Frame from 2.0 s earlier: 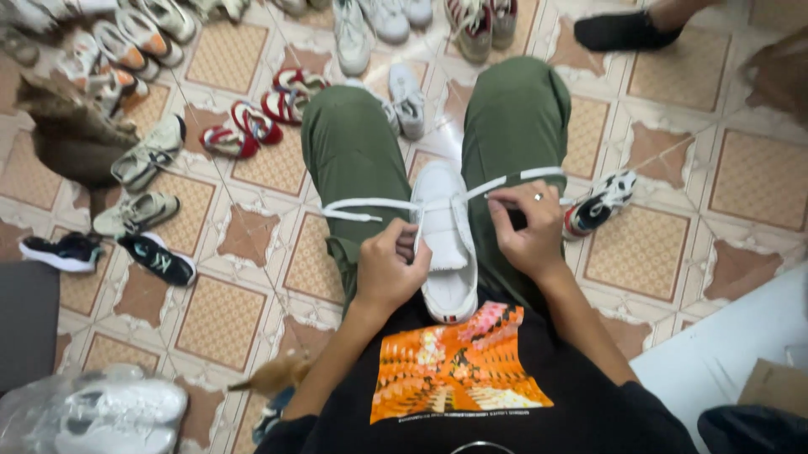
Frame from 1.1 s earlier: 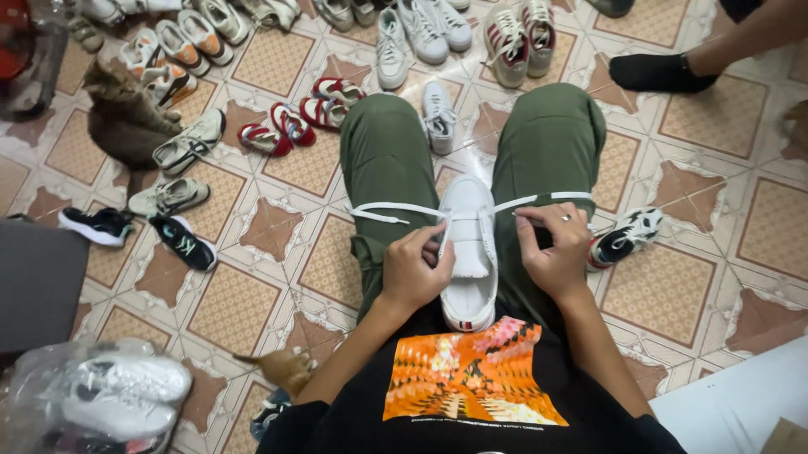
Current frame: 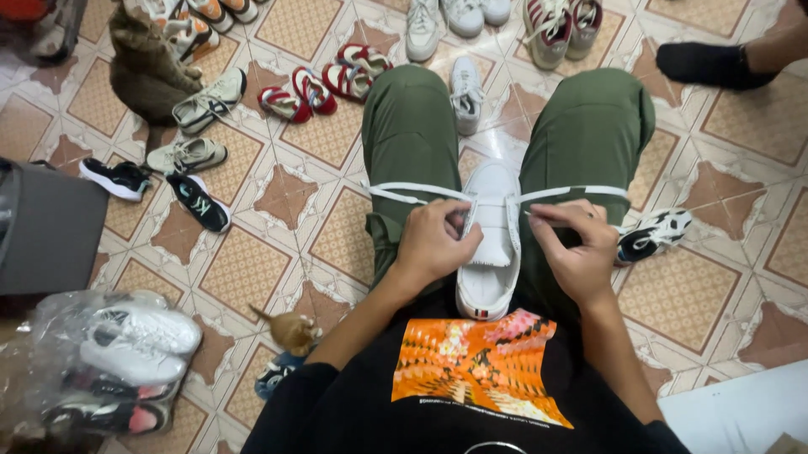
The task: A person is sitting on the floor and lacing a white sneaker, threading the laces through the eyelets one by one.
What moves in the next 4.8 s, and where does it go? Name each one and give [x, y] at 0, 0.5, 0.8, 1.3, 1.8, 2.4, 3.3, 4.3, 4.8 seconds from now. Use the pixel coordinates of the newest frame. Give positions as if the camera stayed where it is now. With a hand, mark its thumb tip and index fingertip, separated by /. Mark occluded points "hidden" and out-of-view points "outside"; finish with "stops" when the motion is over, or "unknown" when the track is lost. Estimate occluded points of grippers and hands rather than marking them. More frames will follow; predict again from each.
white shoelace: [490, 201] [471, 201] [468, 200] [467, 198] [466, 199] [462, 206] [452, 202] [443, 223] [452, 218]
left hand: [475, 229]/[468, 210] [453, 229]/[464, 211] [450, 230]/[460, 211] [453, 228]/[462, 206] [446, 217]/[460, 204] [445, 218]/[450, 216] [391, 204]/[394, 205] [69, 247]/[71, 249] unknown
right hand: [535, 217]/[535, 209] [480, 216]/[472, 199] [476, 213]/[471, 197] [481, 209]/[480, 200] [474, 211]/[470, 191] [475, 217]/[468, 198] [477, 214]/[465, 198] [497, 211]/[485, 191] [487, 224]/[486, 201]

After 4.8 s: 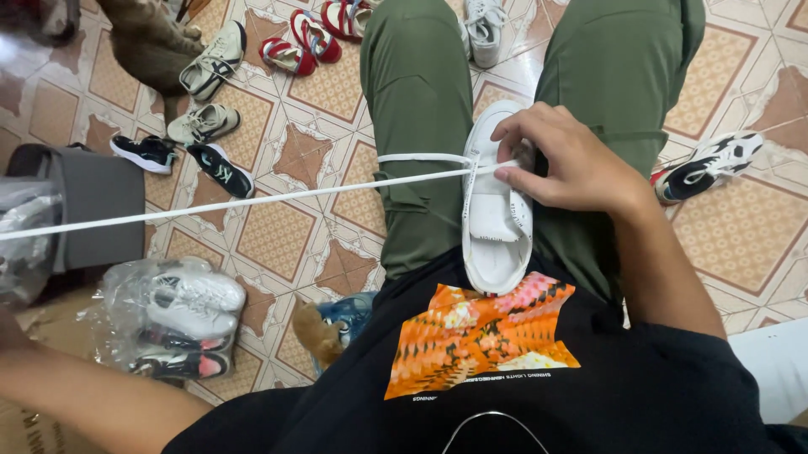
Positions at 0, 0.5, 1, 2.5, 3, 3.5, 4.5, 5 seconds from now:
white sneaker with striped heel: [497, 202] [498, 189] [502, 184] [506, 191] [507, 196] [507, 196] [501, 195] [500, 193]
white shoelace: [465, 172] [469, 163] [494, 151] hidden hidden [517, 160] [432, 158] [423, 156]
right hand: [506, 175]/[505, 148] [495, 206]/[515, 159] [517, 199]/[531, 157] [520, 191]/[535, 164] [525, 195]/[537, 169] [531, 202]/[542, 168] [539, 194]/[525, 156] [532, 194]/[527, 152]

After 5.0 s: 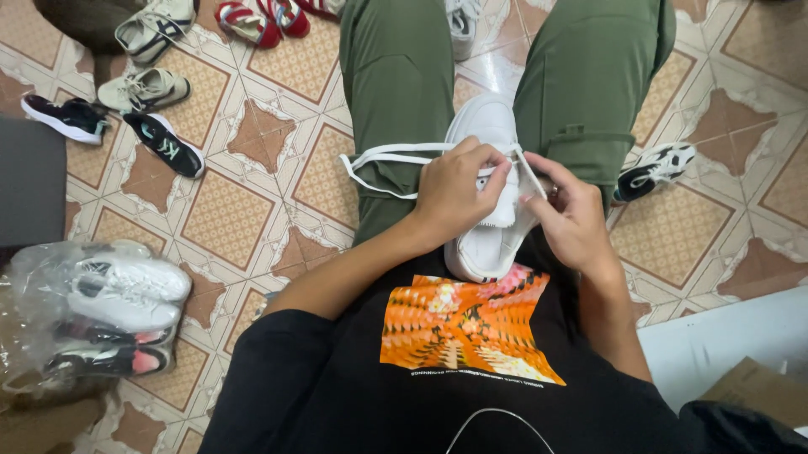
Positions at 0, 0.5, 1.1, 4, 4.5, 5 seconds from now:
white sneaker with striped heel: [495, 195] [494, 202] [483, 208] [497, 206] [496, 198] [490, 200]
white shoelace: [423, 153] [423, 154] [495, 173] hidden [500, 158] [569, 166]
left hand: [501, 168]/[499, 171] [505, 171]/[504, 171] [473, 178]/[471, 194] [491, 208]/[488, 162] [471, 198]/[471, 168] [463, 195]/[466, 166]
right hand: [526, 199]/[523, 157] [533, 173]/[527, 169] [558, 176]/[554, 171] unknown

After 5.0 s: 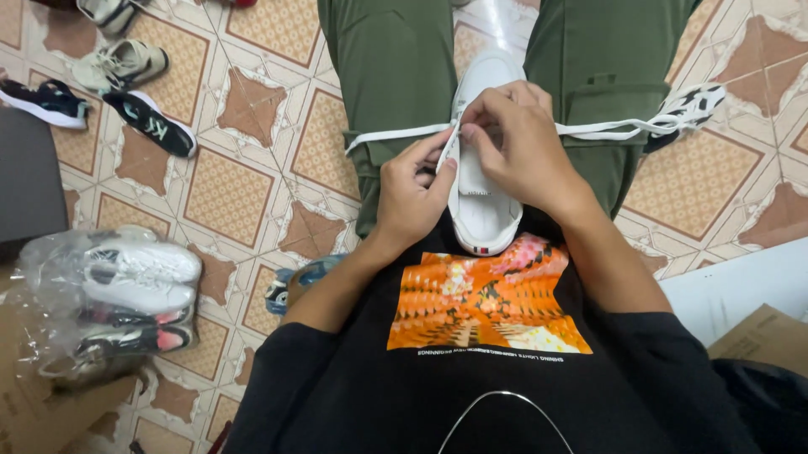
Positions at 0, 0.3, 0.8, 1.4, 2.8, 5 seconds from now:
white sneaker with striped heel: [480, 170] [482, 167] [486, 164] [496, 157] [517, 155] [500, 147]
white shoelace: [568, 129] [568, 133] [579, 135] [466, 125] [447, 120] hidden
left hand: [450, 165]/[453, 133] [443, 155]/[456, 129] [449, 141]/[453, 133] [341, 130]/[343, 134] outside unknown
right hand: [473, 135]/[469, 127] [472, 137]/[472, 127] [482, 137]/[475, 117] [507, 130]/[491, 110] [516, 170]/[524, 105] [522, 146]/[533, 122]

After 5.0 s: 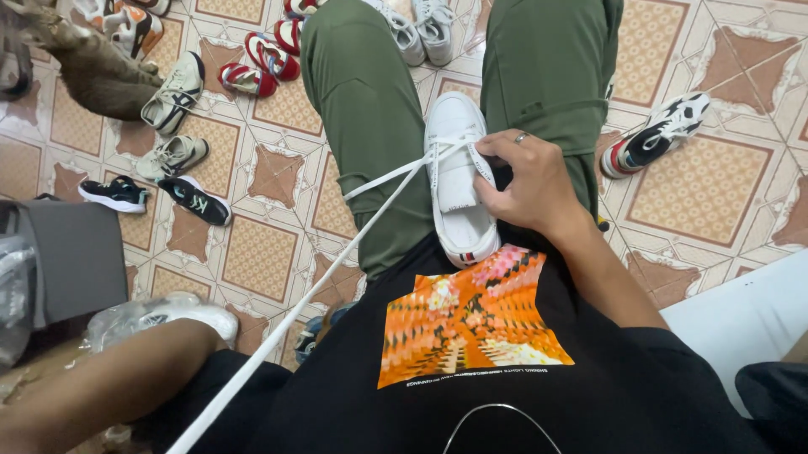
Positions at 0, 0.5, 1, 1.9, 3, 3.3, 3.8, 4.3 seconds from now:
white sneaker with striped heel: [458, 180] [459, 182] [465, 207] [471, 165] [462, 177] [461, 176] [458, 181] [453, 179]
white shoelace: hidden hidden [442, 170] [398, 166] [381, 186] [382, 183] [382, 188] [456, 150]
right hand: [477, 175]/[482, 152] [478, 182]/[484, 155] [482, 197]/[485, 169] [494, 171]/[487, 146] [483, 176]/[473, 144] [484, 175]/[471, 142] [480, 151]/[470, 148] [518, 145]/[515, 143]

